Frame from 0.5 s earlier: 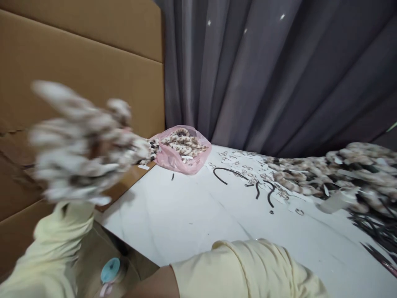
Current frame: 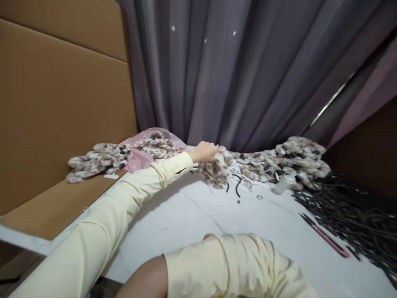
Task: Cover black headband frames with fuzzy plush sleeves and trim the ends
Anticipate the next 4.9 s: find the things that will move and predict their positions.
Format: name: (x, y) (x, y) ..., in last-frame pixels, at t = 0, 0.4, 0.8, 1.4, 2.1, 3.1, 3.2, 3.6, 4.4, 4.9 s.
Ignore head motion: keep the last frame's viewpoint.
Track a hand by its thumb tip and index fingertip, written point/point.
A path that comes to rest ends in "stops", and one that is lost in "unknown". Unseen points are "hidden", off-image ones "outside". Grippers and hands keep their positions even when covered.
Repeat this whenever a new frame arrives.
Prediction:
spotted plush headband: hidden hidden hidden (233, 213) (235, 214) (233, 213) (233, 213) (225, 214) (216, 210) (212, 211)
bunch of black strips: hidden hidden hidden hidden (347, 198) outside outside (253, 198) (245, 190) (245, 190)
left hand: (212, 156)/(215, 152) (215, 160)/(217, 159) (223, 165)/(221, 158) (222, 220)/(226, 223) (221, 220)/(231, 222) (220, 220)/(231, 223) (220, 220)/(231, 222) (208, 210)/(223, 212) (210, 205)/(191, 208) (211, 191)/(210, 197)

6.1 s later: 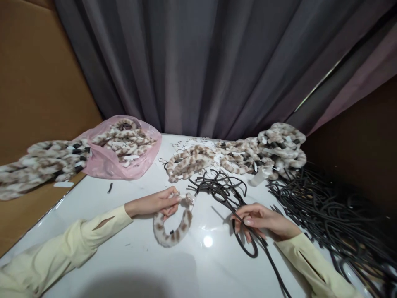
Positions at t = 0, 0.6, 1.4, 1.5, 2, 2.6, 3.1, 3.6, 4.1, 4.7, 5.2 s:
spotted plush headband: (173, 219) (170, 228) (165, 229) (165, 229) (176, 233) (184, 223) (181, 218) (180, 215) (185, 218) (184, 229) (184, 224)
long black strip: (262, 244) (268, 257) (266, 243) (271, 248) (282, 284) (282, 284) hidden hidden hidden hidden hidden
left hand: (182, 199)/(175, 202) (183, 203)/(175, 209) (178, 203)/(171, 210) (178, 203)/(171, 210) (188, 206)/(178, 215) (197, 207)/(193, 209) (191, 195)/(182, 201) (189, 198)/(183, 197) (189, 206)/(198, 201) (193, 201)/(189, 203) (189, 207)/(184, 199)
right hand: (243, 221)/(232, 220) (245, 223)/(232, 218) (236, 204)/(238, 207) (234, 207)/(237, 210) (217, 214)/(216, 200) (203, 206)/(199, 204) (196, 205)/(195, 206) (195, 214)/(198, 218) (202, 202)/(200, 209) (197, 208)/(199, 214) (195, 218)/(197, 221)

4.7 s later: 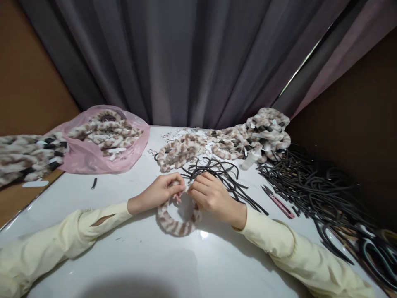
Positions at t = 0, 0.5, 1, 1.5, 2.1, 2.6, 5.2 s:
spotted plush headband: (179, 214) (178, 209) (177, 214) (179, 215) (176, 222) (181, 231) (185, 224)
left hand: (187, 186)/(183, 189) (182, 192)/(177, 185) (184, 187)/(177, 186) (185, 184)/(180, 188) (190, 190)/(184, 193) (183, 209)/(190, 220) (190, 194)/(190, 205)
right hand: (191, 191)/(194, 198) (189, 201)/(191, 205) (190, 199)/(189, 202) (197, 194)/(187, 198) (186, 195)/(193, 192) (197, 212)/(193, 193) unknown

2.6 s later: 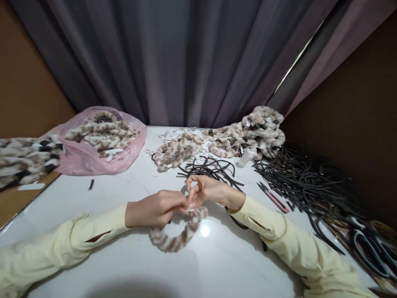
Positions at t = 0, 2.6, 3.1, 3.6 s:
spotted plush headband: (178, 228) (182, 221) stops
left hand: (180, 207)/(187, 217) (187, 192)/(187, 203) stops

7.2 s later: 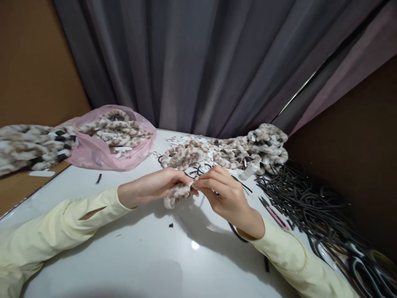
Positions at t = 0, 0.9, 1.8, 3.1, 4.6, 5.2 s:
spotted plush headband: (180, 194) (194, 187) (183, 200) (195, 198) (200, 199) (206, 200)
short black fabric strip: hidden (210, 196) (193, 192) (192, 197) (201, 195) (202, 194)
left hand: (194, 185)/(199, 194) (189, 192)/(191, 188) (193, 179)/(188, 180) (182, 189)/(190, 194) (190, 196)/(206, 199) (196, 206)/(203, 204)
right hand: (201, 184)/(194, 189) (211, 179)/(202, 178) (209, 194)/(192, 185) (194, 208)/(205, 214) (202, 200)/(199, 194) (205, 198)/(204, 197)

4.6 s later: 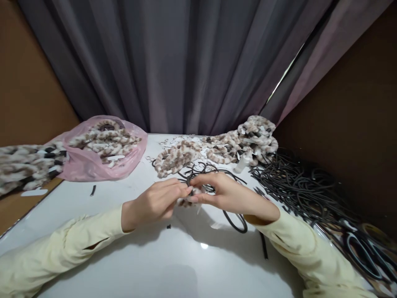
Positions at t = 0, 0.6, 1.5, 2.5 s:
spotted plush headband: (190, 197) (195, 198) (195, 194) (188, 181)
short black fabric strip: (190, 193) (191, 192) (191, 191) (180, 186)
left hand: (180, 196)/(194, 196) (186, 204)/(192, 202) (184, 196)/(192, 195) (178, 177)/(179, 184)
right hand: (191, 198)/(189, 192) (195, 196)/(194, 195) (192, 194)/(199, 200) (180, 193)/(191, 205)

